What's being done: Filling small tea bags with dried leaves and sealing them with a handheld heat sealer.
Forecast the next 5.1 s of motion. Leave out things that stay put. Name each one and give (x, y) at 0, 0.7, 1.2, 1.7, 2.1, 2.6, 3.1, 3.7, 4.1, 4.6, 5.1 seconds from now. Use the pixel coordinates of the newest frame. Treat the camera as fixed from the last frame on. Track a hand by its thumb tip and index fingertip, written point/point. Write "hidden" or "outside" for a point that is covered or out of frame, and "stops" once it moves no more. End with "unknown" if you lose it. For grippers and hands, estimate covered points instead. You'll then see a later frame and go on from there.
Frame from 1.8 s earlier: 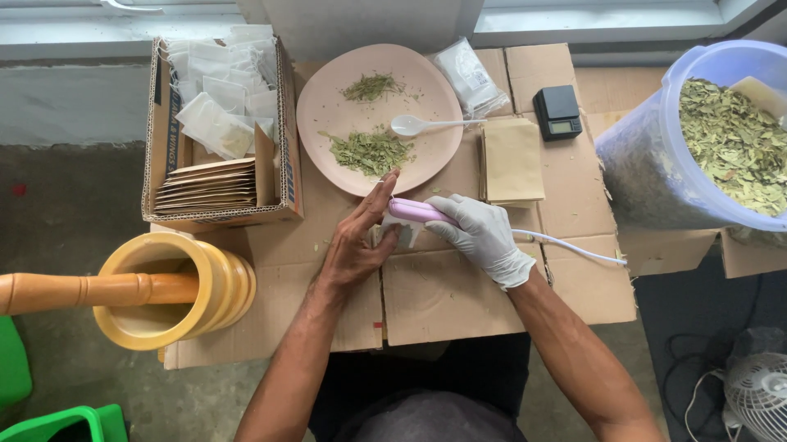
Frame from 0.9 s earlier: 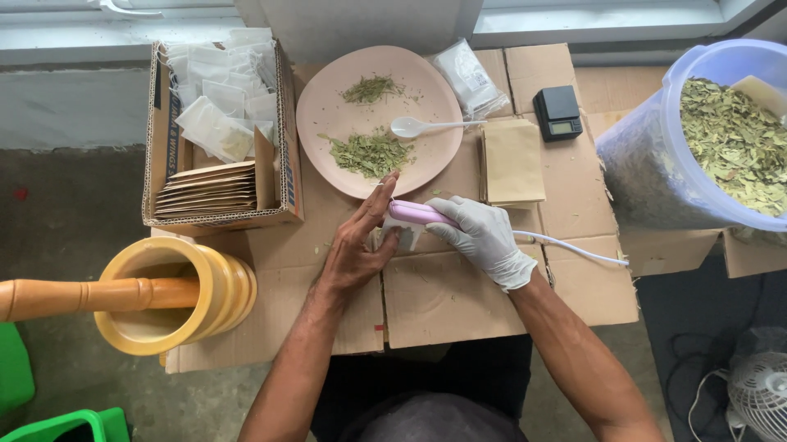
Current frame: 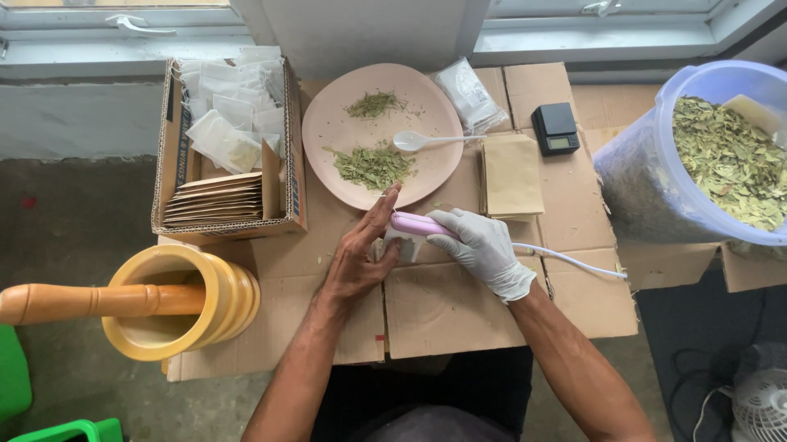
pink handheld heat sealer: (443, 230) (442, 231) (443, 230) (443, 229) (443, 229) (442, 228) (443, 229) (457, 236) (571, 195) (582, 211) (578, 212)
right hand: (427, 238)/(428, 216) (426, 237)/(428, 215) (426, 237)/(428, 215) (427, 237)/(428, 215) (426, 237)/(427, 214) (426, 236)/(427, 213) (426, 237)/(427, 213) (444, 244)/(442, 207) (546, 201)/(575, 164) (564, 206)/(597, 188) (558, 210)/(597, 187)

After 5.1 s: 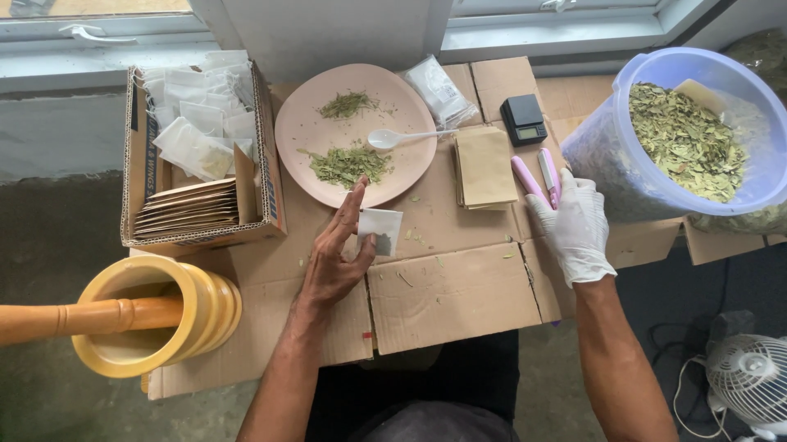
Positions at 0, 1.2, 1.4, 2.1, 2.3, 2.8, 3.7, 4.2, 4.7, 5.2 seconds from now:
filled white tea bag: (379, 232) (376, 232) (375, 231) (376, 232) (375, 231) (375, 232) (399, 245) (408, 225) (434, 224) (429, 248)
brown kraft paper pouch: (487, 166) (487, 166) (490, 167) (502, 152) (507, 140) (488, 163) (392, 259) (381, 246) (390, 248) (401, 240)
left hand: (370, 237)/(362, 184) (367, 236)/(360, 184) (367, 237)/(359, 184) (366, 240)/(357, 187) (366, 239)/(356, 186) (367, 237)/(357, 184) (388, 249)/(399, 189) (386, 252)/(370, 175) (388, 250)/(360, 169) (414, 257)/(415, 192)
right hand: (529, 197)/(564, 173) (494, 201)/(494, 194) (493, 206)/(494, 199) (510, 170)/(510, 168) (525, 149)/(521, 147) (508, 171)/(501, 170) (419, 203)/(410, 195) (419, 213)/(418, 200) (430, 213)/(417, 204) (417, 238)/(414, 236)

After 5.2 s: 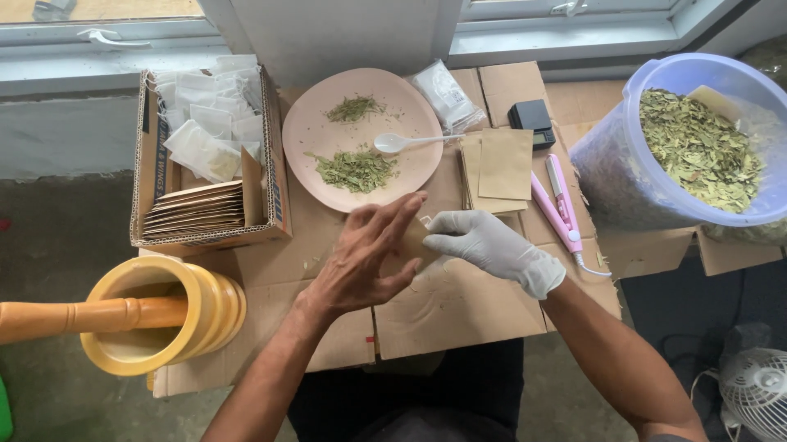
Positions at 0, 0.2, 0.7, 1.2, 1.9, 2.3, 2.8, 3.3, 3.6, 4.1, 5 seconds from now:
filled white tea bag: (435, 254) (434, 254) (439, 254) hidden hidden hidden (445, 227) (452, 224) (449, 212) (438, 220) (423, 226)
brown kraft paper pouch: (407, 247) (411, 241) (416, 245) (414, 247) (416, 245) (421, 259) (419, 243) (417, 244) (417, 244) (411, 241) (405, 239)
left hand: (420, 264)/(421, 199) (430, 269)/(432, 217) (425, 268)/(431, 225) (411, 273)/(413, 188) (409, 266)/(433, 192) (417, 278)/(446, 209) (424, 259)/(417, 190) (428, 260)/(406, 184) (429, 261)/(404, 189) (427, 252)/(395, 195) (417, 247)/(390, 197)
right hand: (424, 244)/(421, 242) (416, 245)/(422, 241) (413, 237)/(425, 251) (420, 253)/(418, 249) (433, 253)/(425, 230) (438, 255)/(429, 236) (434, 234)/(430, 218) (453, 225)/(453, 205) (441, 214)/(451, 167) (429, 230)/(427, 201) (423, 234)/(420, 232)

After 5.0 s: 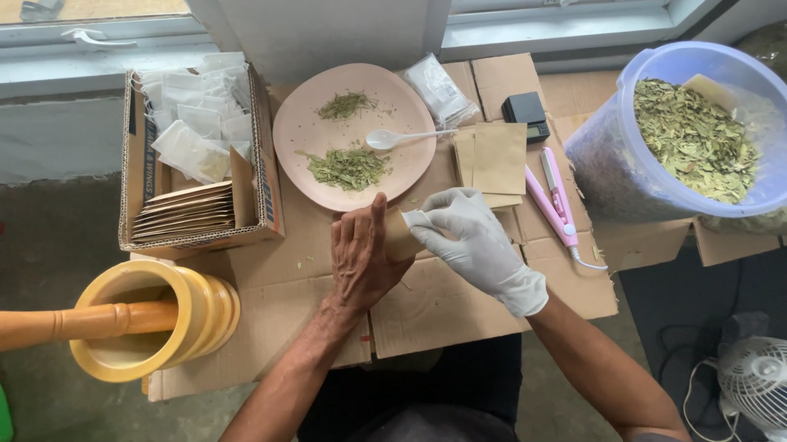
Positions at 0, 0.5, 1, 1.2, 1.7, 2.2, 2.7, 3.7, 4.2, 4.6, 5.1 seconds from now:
brown kraft paper pouch: (398, 237) (399, 239) (406, 213) (410, 210) (416, 224) (417, 242) (410, 243) (389, 230) (405, 237) (411, 247) (407, 251)
left hand: (411, 245)/(382, 195) (412, 249)/(392, 205) (395, 238)/(351, 180) (379, 223)/(375, 191) (388, 234)/(388, 218) (410, 254)/(416, 232) (403, 248)/(419, 236) (381, 220)/(409, 233) (371, 240)/(402, 228) (402, 224)/(402, 215) (409, 225)/(407, 225)
right hand: (416, 232)/(413, 230) (402, 258)/(391, 237) (413, 226)/(408, 194) (427, 222)/(421, 185) (424, 249)/(413, 207) (422, 266)/(411, 200) (424, 271)/(402, 236) (446, 227)/(439, 204) (424, 213)/(424, 212) (424, 223)/(425, 218) (421, 224)/(424, 223)

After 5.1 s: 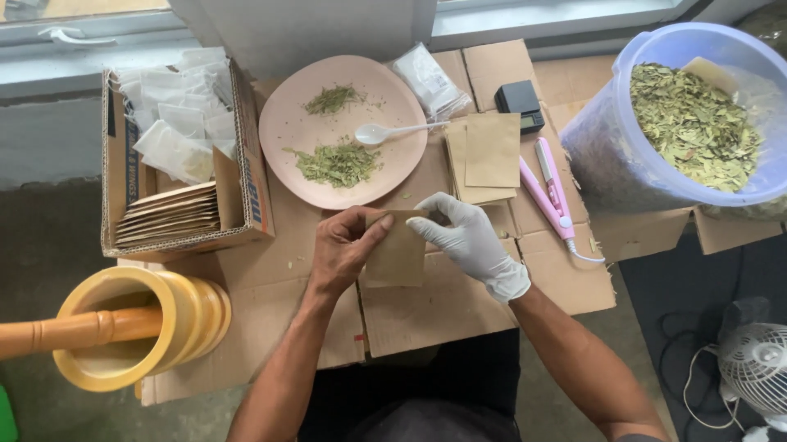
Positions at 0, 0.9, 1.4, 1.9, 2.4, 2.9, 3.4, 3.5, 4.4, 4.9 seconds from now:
brown kraft paper pouch: (396, 248) (396, 253) (400, 233) (403, 235) (401, 235) (392, 233) (397, 245) (400, 245) (401, 231) (397, 224)
left hand: (397, 222)/(395, 222) (389, 218)/(394, 230) (383, 219)/(391, 218) (384, 222)/(393, 220) (379, 222)/(392, 221) (365, 217)/(379, 212) (384, 228)/(392, 225) (388, 228)/(395, 227) (380, 218)/(392, 206) (394, 225)/(392, 223)
right hand: (411, 220)/(414, 219) (413, 217)/(416, 214) (539, 175)/(574, 148) (538, 188)/(561, 163) (427, 230)/(430, 207) (426, 223)/(409, 202) (422, 254)/(419, 229) (421, 258)/(416, 236) (421, 229)/(435, 186) (391, 240)/(391, 234)

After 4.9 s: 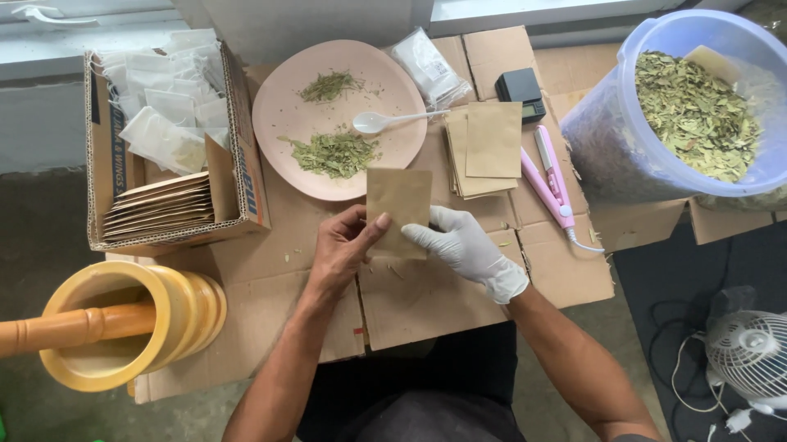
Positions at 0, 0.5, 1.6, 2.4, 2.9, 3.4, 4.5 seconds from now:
brown kraft paper pouch: (398, 214) (399, 251) (399, 248) (395, 245) (398, 239) (391, 241) (394, 233)
left hand: (395, 215)/(394, 212) (390, 209)/(394, 233) (394, 217)/(393, 213) (388, 208)/(393, 209) (388, 211)/(392, 201) (380, 208)/(384, 205) (372, 206)/(383, 198)
right hand: (392, 230)/(392, 224) (387, 232)/(388, 235) (407, 219)/(410, 212) (408, 214)/(408, 210) (414, 210)/(416, 211) (408, 222)/(411, 214) (531, 189)/(567, 159)

